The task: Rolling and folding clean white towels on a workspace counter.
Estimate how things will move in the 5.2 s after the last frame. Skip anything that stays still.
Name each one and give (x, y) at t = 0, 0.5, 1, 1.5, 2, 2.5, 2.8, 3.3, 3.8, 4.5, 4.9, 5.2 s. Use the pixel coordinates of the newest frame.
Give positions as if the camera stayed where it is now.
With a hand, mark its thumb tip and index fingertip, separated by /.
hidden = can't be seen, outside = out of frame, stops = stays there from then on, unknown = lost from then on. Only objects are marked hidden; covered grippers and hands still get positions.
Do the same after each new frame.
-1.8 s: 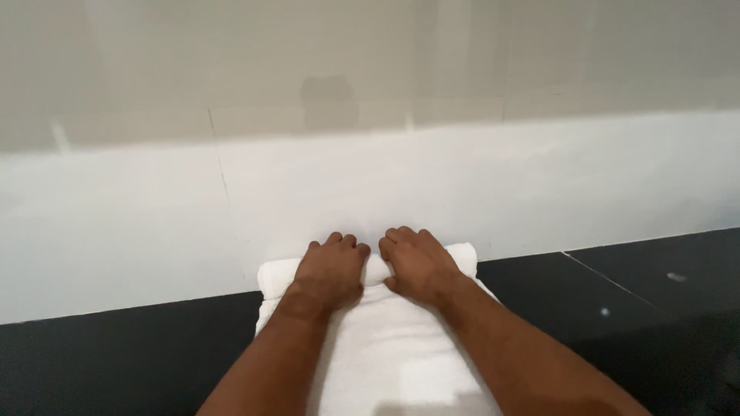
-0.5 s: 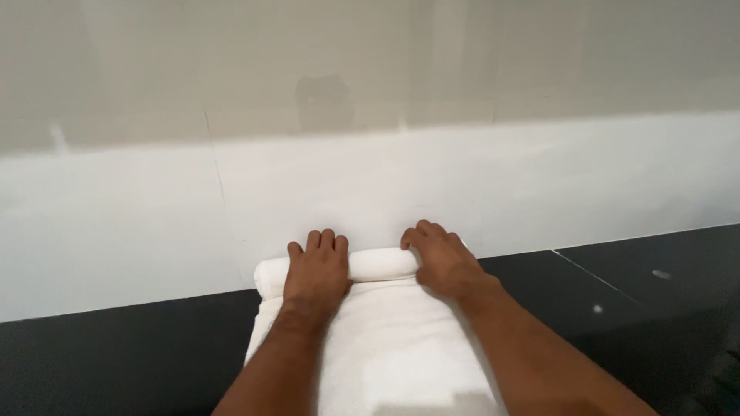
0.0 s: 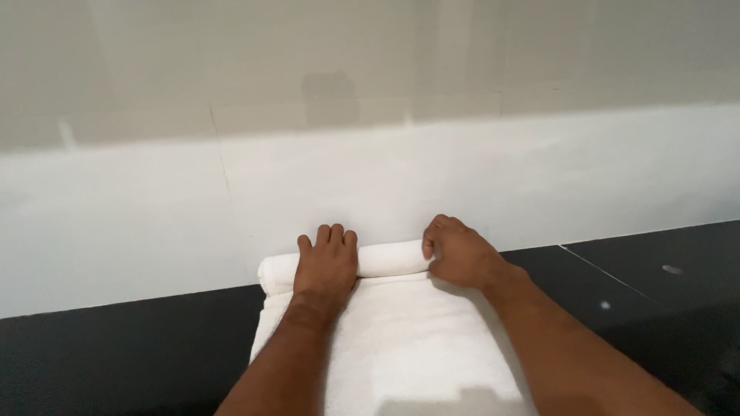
white towel: (382, 314) (387, 320) (380, 323) (385, 324) (388, 323) (387, 326) (381, 329) (392, 328) (385, 324) (389, 331) (392, 331) (383, 330)
left hand: (343, 265)/(344, 246) (310, 273)/(323, 253) (296, 272)/(292, 250) (317, 286)/(325, 254) (324, 282)/(327, 248) (339, 273)/(339, 257) (336, 282)/(335, 255) (348, 272)/(347, 253) (323, 297)/(315, 260) (314, 283)/(310, 263) (321, 285)/(315, 253) (373, 284)/(370, 248)
right hand: (442, 276)/(436, 261) (451, 263)/(441, 246) (452, 258)/(440, 246) (456, 255)/(440, 243) (453, 260)/(442, 245) (448, 252)/(436, 241) (416, 275)/(410, 248) (428, 270)/(417, 252) (425, 273)/(416, 251) (435, 278)/(432, 246) (442, 277)/(440, 249) (438, 277)/(435, 245)

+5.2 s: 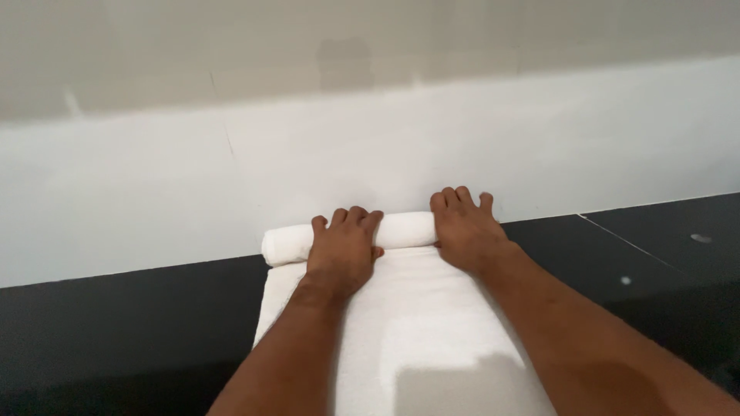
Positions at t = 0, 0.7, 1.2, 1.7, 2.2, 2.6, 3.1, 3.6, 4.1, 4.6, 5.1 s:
white towel: (388, 297) (389, 302) (391, 302) (395, 303) (395, 299) (391, 301) (408, 304) (413, 304) stops
left hand: (378, 252)/(375, 216) (368, 241)/(375, 227) (379, 242)/(378, 220) (347, 243)/(370, 221) (340, 256)/(326, 219) (289, 234)/(283, 210) (411, 264)/(385, 222) (411, 267)/(383, 224) (414, 265)/(386, 221) (414, 265)/(387, 220) (367, 287)/(346, 267)
right hand: (444, 244)/(441, 212) (415, 239)/(409, 218) (423, 244)/(417, 222) (428, 244)/(423, 225) (429, 246)/(423, 220) (428, 245)/(423, 221) (440, 237)/(432, 220) (445, 283)/(442, 259) (469, 280)/(476, 254) (437, 255)/(447, 216) (445, 258)/(452, 219)

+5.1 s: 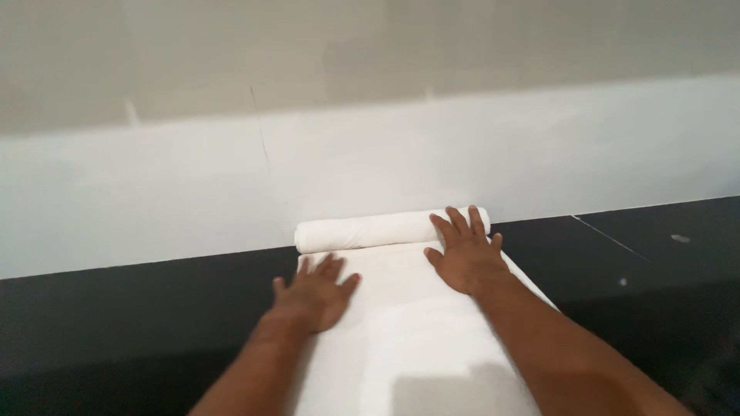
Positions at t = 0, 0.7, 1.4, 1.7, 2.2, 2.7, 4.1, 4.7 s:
white towel: (400, 297) (395, 295) (388, 298) (388, 298) (380, 293) (386, 294) (392, 292) (391, 288)
left hand: (356, 277)/(338, 259) (341, 257)/(346, 228) (336, 240)/(339, 234) (328, 231)/(332, 231) (321, 241)/(320, 225) (329, 243)/(325, 228) (329, 237)/(329, 224) (335, 244)/(333, 221)
right hand: (429, 253)/(437, 217) (423, 252)/(431, 217) (435, 235)/(419, 211) (441, 221)/(417, 214) (435, 238)/(420, 213) (433, 238)/(429, 212) (446, 225)/(433, 210) (447, 225)/(438, 211)

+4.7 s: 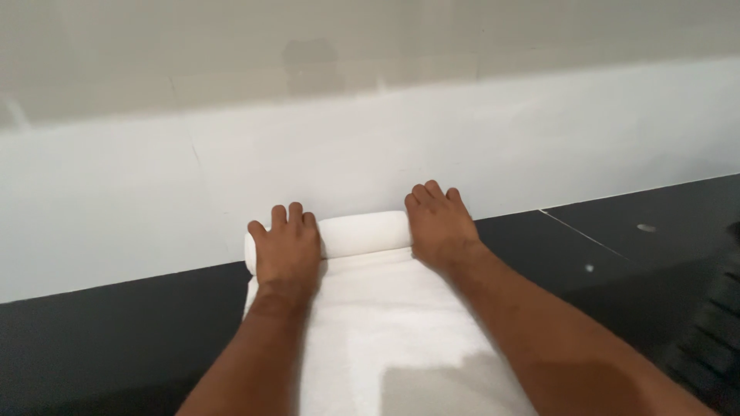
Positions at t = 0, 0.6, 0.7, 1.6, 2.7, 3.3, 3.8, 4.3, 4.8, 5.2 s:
white towel: (368, 300) (372, 293) (371, 291) (372, 290) (378, 287) (375, 288) (376, 288) stops
left hand: (304, 253)/(301, 228) (308, 253)/(306, 225) (307, 251)/(305, 224) (345, 238)/(356, 214) (356, 237)/(357, 218) (301, 240)/(308, 214) (312, 251)/(299, 215) (312, 263)/(297, 214) (316, 254)/(301, 232) (341, 245)/(338, 233)
right hand: (427, 229)/(418, 213) (425, 235)/(414, 213) (420, 227)/(409, 210) (420, 237)/(410, 220) (453, 217)/(437, 197) (456, 228)/(443, 198) (452, 226)/(446, 200) (449, 220)/(445, 198) (420, 236)/(402, 210) (427, 229)/(410, 217)

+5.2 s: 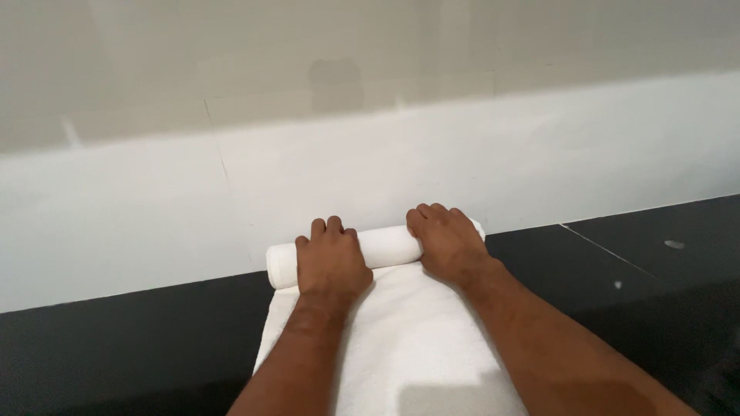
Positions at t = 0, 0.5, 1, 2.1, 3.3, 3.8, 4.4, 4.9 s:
left hand: (351, 263)/(349, 252) (350, 256)/(351, 251) (348, 254)/(351, 241) (374, 288)/(348, 260) (377, 293)/(350, 254) (342, 370)/(307, 329) outside/(406, 388) (359, 259)/(367, 260)
right hand: (435, 246)/(418, 235) (424, 253)/(410, 223) (436, 248)/(418, 226) (433, 297)/(430, 273) (397, 280)/(416, 234) (403, 280)/(421, 234) (405, 284)/(420, 237) (422, 268)/(417, 239)

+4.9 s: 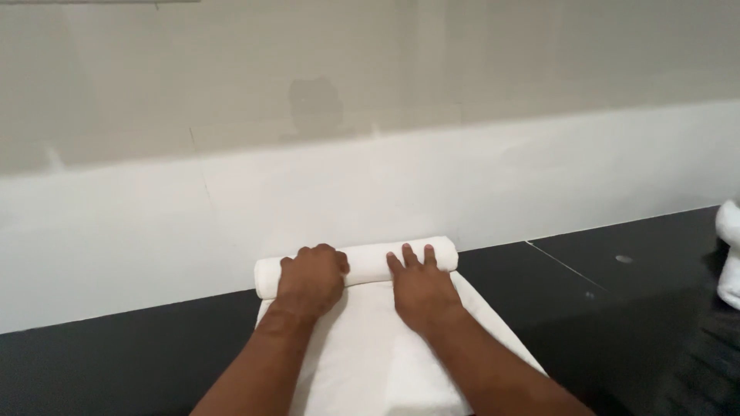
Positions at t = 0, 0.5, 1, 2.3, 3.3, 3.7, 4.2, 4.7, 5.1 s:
white towel: (370, 321) (365, 320) (368, 323) (368, 313) (379, 309) (375, 308) (375, 313) (370, 301) (368, 297)
left hand: (335, 270)/(343, 271) (330, 269)/(339, 273) (331, 269)/(335, 255) (309, 278)/(308, 251) (319, 270)/(319, 249) (313, 264)/(315, 257) (320, 266)/(323, 257) stops
right hand: (396, 279)/(392, 252) (415, 255)/(394, 239) (417, 266)/(403, 252) (423, 266)/(412, 242) (438, 255)/(430, 240) (421, 259)/(432, 252) (429, 250)/(419, 243) (425, 254)/(413, 239) (425, 255)/(416, 241)

